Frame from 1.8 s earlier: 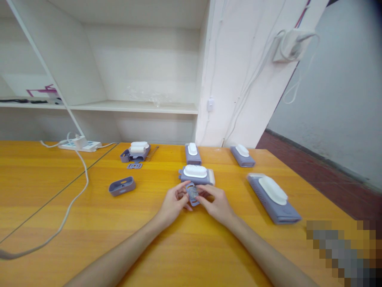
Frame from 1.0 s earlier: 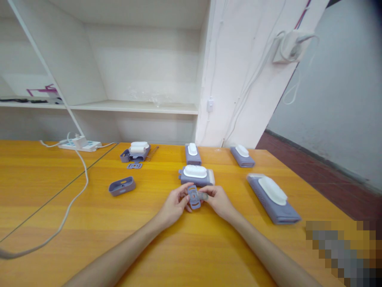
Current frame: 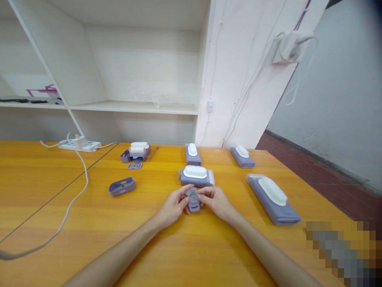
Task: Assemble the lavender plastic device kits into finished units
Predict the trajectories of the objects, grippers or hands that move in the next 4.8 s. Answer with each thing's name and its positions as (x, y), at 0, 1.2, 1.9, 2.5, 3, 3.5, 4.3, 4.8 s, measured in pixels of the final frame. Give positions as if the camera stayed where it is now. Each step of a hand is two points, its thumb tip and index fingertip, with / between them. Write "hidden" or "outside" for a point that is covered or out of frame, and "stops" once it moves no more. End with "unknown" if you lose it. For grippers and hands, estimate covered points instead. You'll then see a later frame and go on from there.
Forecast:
lavender slotted plate: (193, 200) (191, 194) (193, 197) (194, 198) (194, 196) (194, 194) (187, 201) (204, 178)
metal coil spring: (193, 195) (203, 185) (212, 182) (215, 184) (204, 174) (197, 179) (198, 196) (213, 190)
left hand: (195, 198)/(196, 186) (193, 194)/(188, 185) (193, 197)/(192, 185) (194, 197)/(192, 188) (194, 196)/(189, 191) (192, 193)/(189, 191) (182, 189)/(184, 190) (161, 180)/(158, 173)
right hand: (197, 196)/(193, 198) (196, 196)/(193, 190) (195, 195)/(193, 191) (197, 194)/(193, 193) (201, 190)/(197, 191) (204, 188)/(197, 191) (208, 191)/(202, 183) (210, 193)/(206, 183)

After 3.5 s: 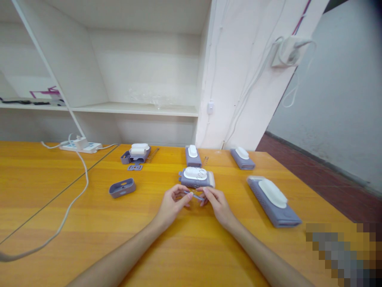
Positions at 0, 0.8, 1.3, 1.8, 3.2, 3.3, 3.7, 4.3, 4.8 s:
lavender slotted plate: (194, 196) (188, 202) (204, 179) (217, 174) (211, 177) (215, 181) (215, 181) (209, 180) (210, 181)
metal coil spring: (197, 180) (198, 197) (213, 192) (216, 184) (208, 190) stops
lavender oval end cap: (122, 188) (122, 188) (122, 188) (141, 190) (203, 200) stops
left hand: (192, 195)/(189, 193) (182, 190)/(185, 191) (161, 182)/(159, 174) (140, 197)/(141, 185) (204, 209)/(204, 193) stops
right hand: (205, 190)/(198, 192) (208, 193)/(202, 184) (210, 195)/(206, 185) (213, 190)/(210, 182) (203, 193)/(206, 190) (202, 193)/(206, 190) (202, 193)/(207, 192) (202, 194)/(206, 193) (201, 196)/(202, 192)

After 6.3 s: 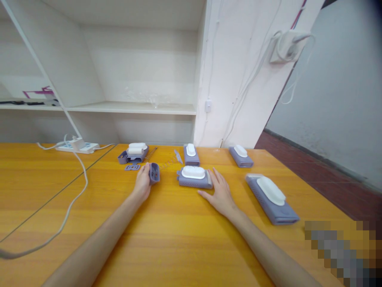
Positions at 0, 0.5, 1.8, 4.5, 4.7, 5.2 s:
metal coil spring: (167, 164) (164, 177) hidden hidden hidden hidden
lavender oval end cap: (154, 173) (147, 175) (167, 182) (91, 211) stops
lavender device body with white top: (195, 178) (194, 179) (192, 186) (107, 188) stops
left hand: (150, 164)/(153, 165) (151, 163)/(151, 166) (170, 169)/(170, 172) unknown
right hand: (202, 190)/(208, 171) (204, 189)/(207, 172) (199, 199)/(202, 176) (197, 205)/(195, 184) stops

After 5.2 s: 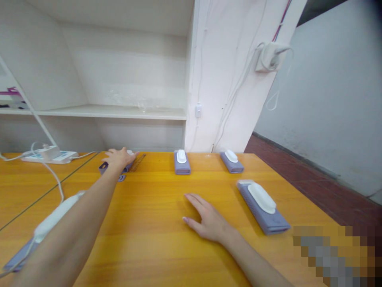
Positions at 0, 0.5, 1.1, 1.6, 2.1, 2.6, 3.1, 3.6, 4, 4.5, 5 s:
lavender housing with keyhole slots: (120, 167) (120, 167) (120, 167) (126, 160) (137, 154) (189, 201) stops
white oval mount: (130, 152) (134, 153) (160, 183) (154, 184) stops
metal coil spring: (139, 163) (139, 163) (139, 163) (139, 163) (139, 163) (139, 163) (139, 163) (139, 163) (157, 157) (145, 161) (127, 171)
left hand: (138, 152)/(125, 149) (140, 155)/(131, 151) (165, 183)/(160, 172) (130, 164)/(120, 161) (141, 160)/(131, 159) (193, 217)/(187, 208) (168, 187)/(162, 178) (167, 182)/(161, 172) (167, 164)/(167, 158) (145, 168)/(147, 167) (134, 173)/(132, 168)
right hand: (188, 220)/(186, 195) (188, 219)/(186, 195) (188, 220)/(186, 196) (188, 219)/(185, 196) (188, 217)/(186, 195) (201, 195)/(196, 187) (195, 199)/(194, 187) (186, 217)/(186, 195) stops

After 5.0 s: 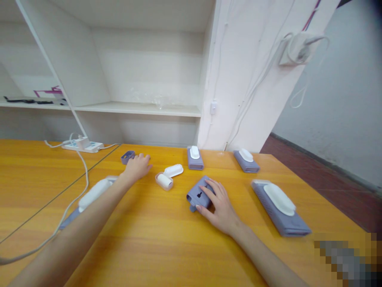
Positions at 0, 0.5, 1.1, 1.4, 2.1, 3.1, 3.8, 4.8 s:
lavender housing with keyhole slots: (201, 194) (200, 192) (200, 193) (180, 195) (193, 194) (189, 193) (192, 190) (194, 192)
white roller insert: (165, 181) (169, 182) (196, 189) (210, 189) (224, 187) (235, 180) (210, 190) (208, 192)
clear plastic cap: (164, 183) (169, 186) (194, 193) (208, 193) (222, 189) (219, 181) stops
metal coil spring: (147, 162) (142, 169) stops
left hand: (152, 165)/(149, 160) (172, 189)/(167, 176) (199, 202)/(199, 173) (212, 203)/(215, 177) (192, 208)/(191, 187) (187, 206)/(187, 184) (196, 205)/(192, 181) (196, 204)/(193, 180)
right hand: (199, 207)/(200, 188) (202, 202)/(203, 185) (206, 200)/(210, 181) (210, 187)/(213, 175) (228, 179)/(225, 181) (236, 176)/(235, 170) (212, 186)/(211, 179) (201, 205)/(208, 178)

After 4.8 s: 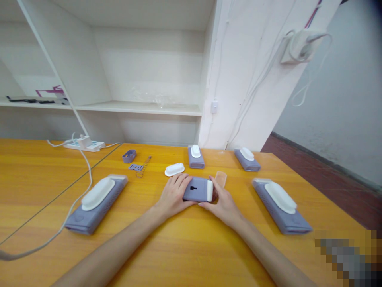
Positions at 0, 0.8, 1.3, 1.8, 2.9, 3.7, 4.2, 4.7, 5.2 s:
lavender housing with keyhole slots: (195, 190) (192, 185) (191, 182) (194, 188) (194, 192) (203, 187) (201, 187) (200, 187) (201, 191)
white oval mount: (175, 169) (175, 169) (175, 169) (175, 169) (175, 169) (175, 169) (176, 169) (190, 172) (198, 180)
white roller insert: (209, 191) (205, 181) (204, 179) (208, 187) (210, 192) (216, 182) hidden hidden hidden
clear plastic cap: (221, 179) (221, 179) (220, 181) (211, 191) (211, 193) (218, 187) hidden hidden hidden
left hand: (197, 202)/(195, 178) (197, 197)/(191, 175) (195, 194)/(188, 174) (196, 200)/(192, 177) (196, 206)/(195, 181) (206, 197)/(206, 181) (178, 173)/(177, 166) (188, 179)/(189, 169) (194, 184)/(197, 177)
right hand: (202, 203)/(209, 176) (208, 195)/(208, 183) (215, 189)/(219, 185) (214, 187)/(220, 174) (213, 188)/(214, 195) (215, 188)/(213, 184) (211, 192)/(210, 184) stops

